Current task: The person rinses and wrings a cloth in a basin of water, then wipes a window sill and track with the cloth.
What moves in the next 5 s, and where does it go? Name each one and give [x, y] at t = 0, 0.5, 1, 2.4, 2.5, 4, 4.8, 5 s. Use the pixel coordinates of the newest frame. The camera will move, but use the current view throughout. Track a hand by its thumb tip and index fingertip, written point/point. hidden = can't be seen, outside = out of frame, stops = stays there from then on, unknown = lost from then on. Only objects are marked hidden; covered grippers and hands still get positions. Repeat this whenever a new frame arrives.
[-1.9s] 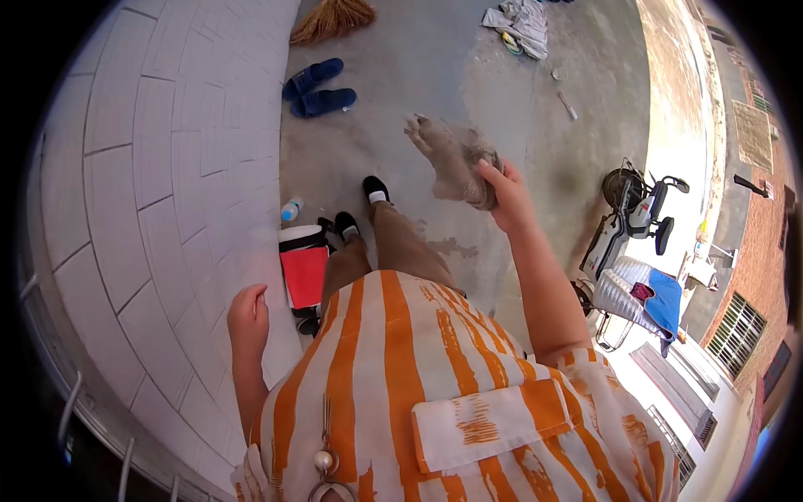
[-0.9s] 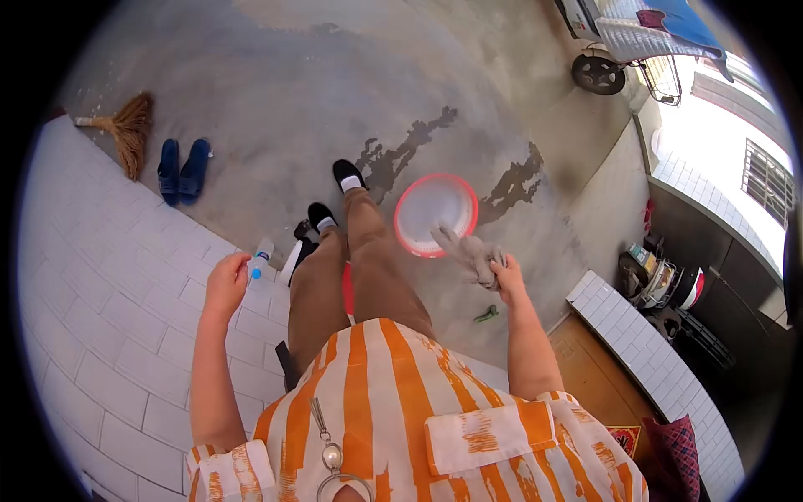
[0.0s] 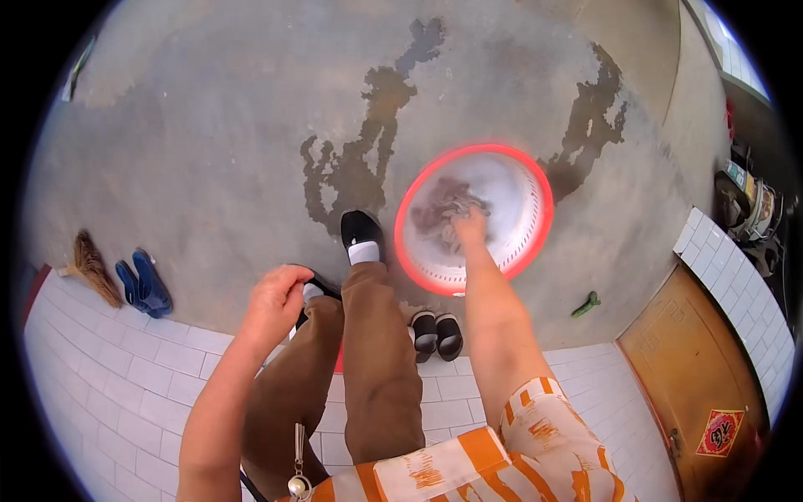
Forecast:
grey-brown cloth: [449, 211] [470, 254] [485, 253] hidden hidden outside outside outside
left hand: [315, 279]/[326, 270] [486, 239]/[475, 237] [496, 250]/[504, 257] unknown
right hand: [453, 217]/[459, 203] [480, 299]/[487, 278] [523, 258]/[517, 244] unknown

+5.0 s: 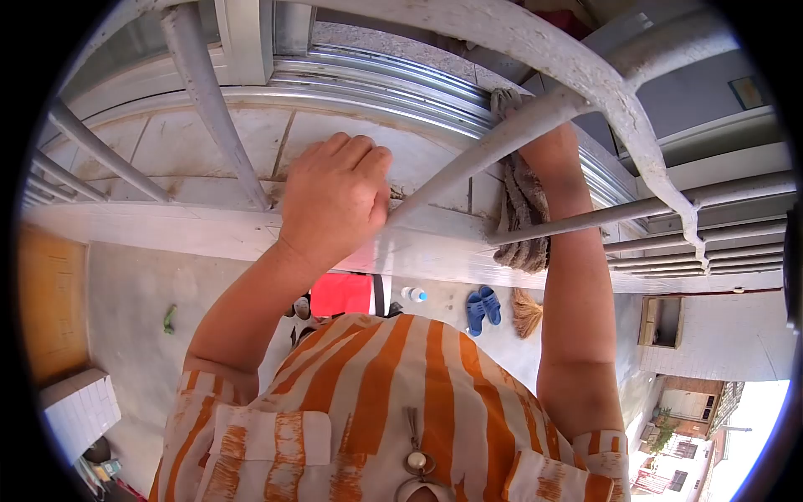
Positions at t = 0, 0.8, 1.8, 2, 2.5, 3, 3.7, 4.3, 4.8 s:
grey-brown cloth: [522, 195] [511, 139] [438, 142] [451, 131] [427, 156] [455, 161] [491, 169] [489, 184] [516, 198]
left hand: [373, 183]/[386, 165] [379, 190]/[379, 181] [379, 190]/[378, 175] [381, 191]/[379, 177] [381, 189]/[377, 177] [381, 187]/[384, 169] [368, 179]/[375, 166] [382, 184]/[385, 172] [377, 181]/[381, 170]
right hand: [503, 110]/[512, 102] [518, 28]/[508, 32] [413, 90]/[398, 83] [440, 75]/[428, 64] [355, 85]/[334, 75] [376, 83]/[358, 71] [526, 120]/[526, 104] [481, 92]/[475, 86] [440, 101]/[418, 75]

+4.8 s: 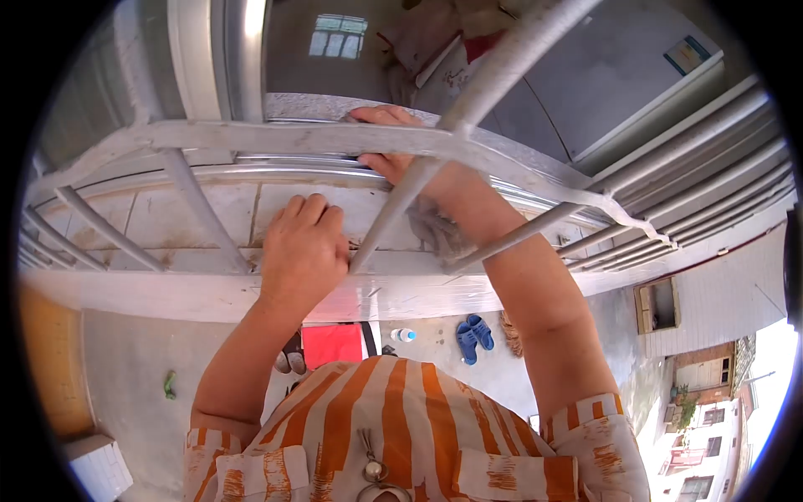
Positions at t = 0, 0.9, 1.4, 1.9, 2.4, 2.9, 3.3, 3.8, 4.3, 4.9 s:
grey-brown cloth: [435, 223] [450, 190] [442, 204] [481, 210] [456, 209] [559, 214] [559, 214] [484, 202] [475, 199] [472, 198]
left hand: [307, 244]/[307, 234] [305, 243]/[311, 226] [292, 246]/[299, 227] [299, 242]/[306, 223] [301, 245]/[309, 229] [344, 315]/[357, 307] [477, 264]/[492, 256] [468, 236]/[479, 228] stops
right hand: [345, 159]/[320, 142] [535, 181]/[531, 161] [470, 161]/[470, 155] [529, 169]/[530, 168] [506, 168]/[504, 161] [555, 282]/[545, 269] [572, 205]/[568, 194] [511, 172]/[509, 161] [503, 169]/[501, 159] [495, 154]/[490, 148]

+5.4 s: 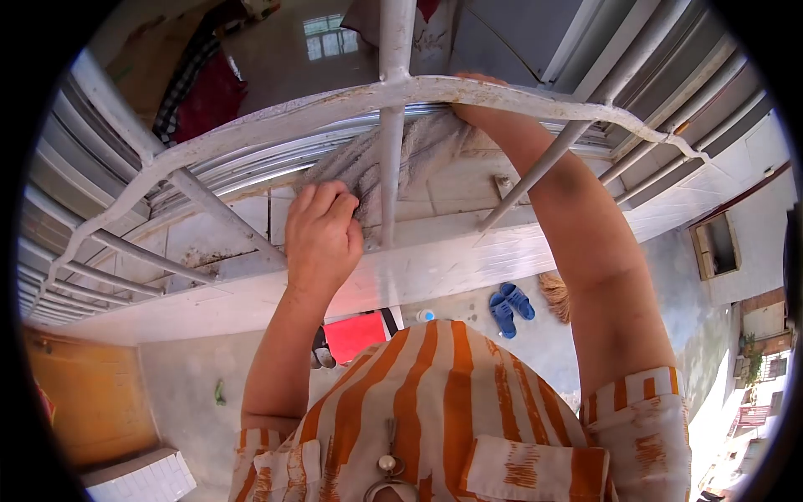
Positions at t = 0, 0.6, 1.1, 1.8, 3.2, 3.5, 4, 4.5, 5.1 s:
grey-brown cloth: [374, 166] [395, 158] [444, 157] [448, 140] [495, 164] [509, 154] [509, 160] [525, 156] [519, 155]
left hand: [349, 219]/[353, 207] [346, 222]/[355, 205] [366, 185]/[380, 166] [371, 177]/[383, 165] [367, 186]/[378, 178] [373, 188]/[381, 180] [371, 191]/[380, 183] [376, 191]/[383, 184] [381, 137]/[395, 136]
right hand: [456, 90]/[453, 85] [460, 118]/[464, 113] [544, 223]/[526, 210] [505, 116]/[499, 103] [581, 125]/[581, 129] [567, 124]/[579, 122] [582, 121]/[589, 124] [576, 119]/[584, 122] [561, 125]/[562, 119]

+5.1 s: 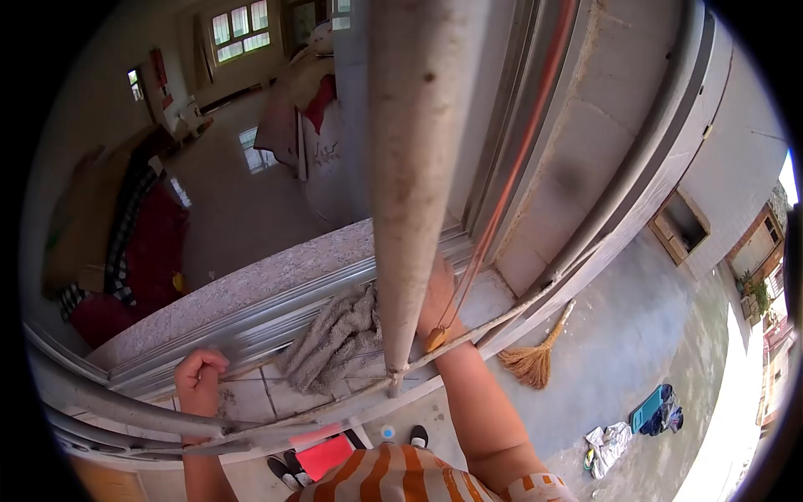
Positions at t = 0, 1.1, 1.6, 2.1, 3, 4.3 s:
grey-brown cloth: [341, 339] [333, 343] [360, 340] [337, 353] [340, 346] [343, 346]
thin metal wire: hidden hidden [271, 371] [251, 340] [218, 273] hidden
left hand: [217, 358]/[224, 358] [295, 274]/[308, 267] [256, 391]/[253, 385] [261, 393]/[260, 389] [152, 387]/[150, 376] [339, 258]/[350, 248]

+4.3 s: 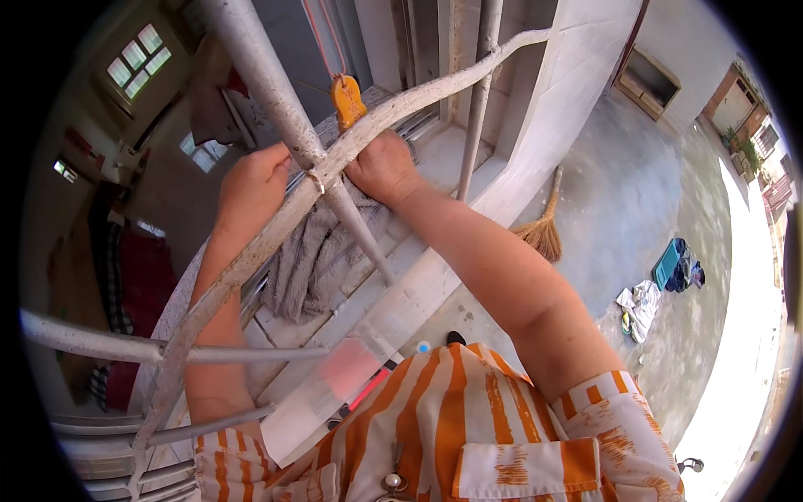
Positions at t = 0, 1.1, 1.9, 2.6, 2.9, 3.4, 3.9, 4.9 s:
grey-brown cloth: [320, 251] [322, 250] [331, 236] [319, 244] [317, 249] [317, 256] stops
thin metal wire: hidden [201, 187] [237, 162] [264, 146] [281, 121] [278, 125] [289, 109] [282, 123]
left hand: [281, 164]/[290, 153] [297, 149]/[310, 130] [300, 154]/[316, 139] [350, 118]/[358, 114] [378, 105]/[389, 101] [374, 106]/[383, 107] [382, 105]/[383, 107] [375, 107]/[377, 108]
right hand: [347, 149]/[349, 148] [343, 149]/[346, 145] [361, 126]/[362, 113] [374, 212]/[356, 178] stops

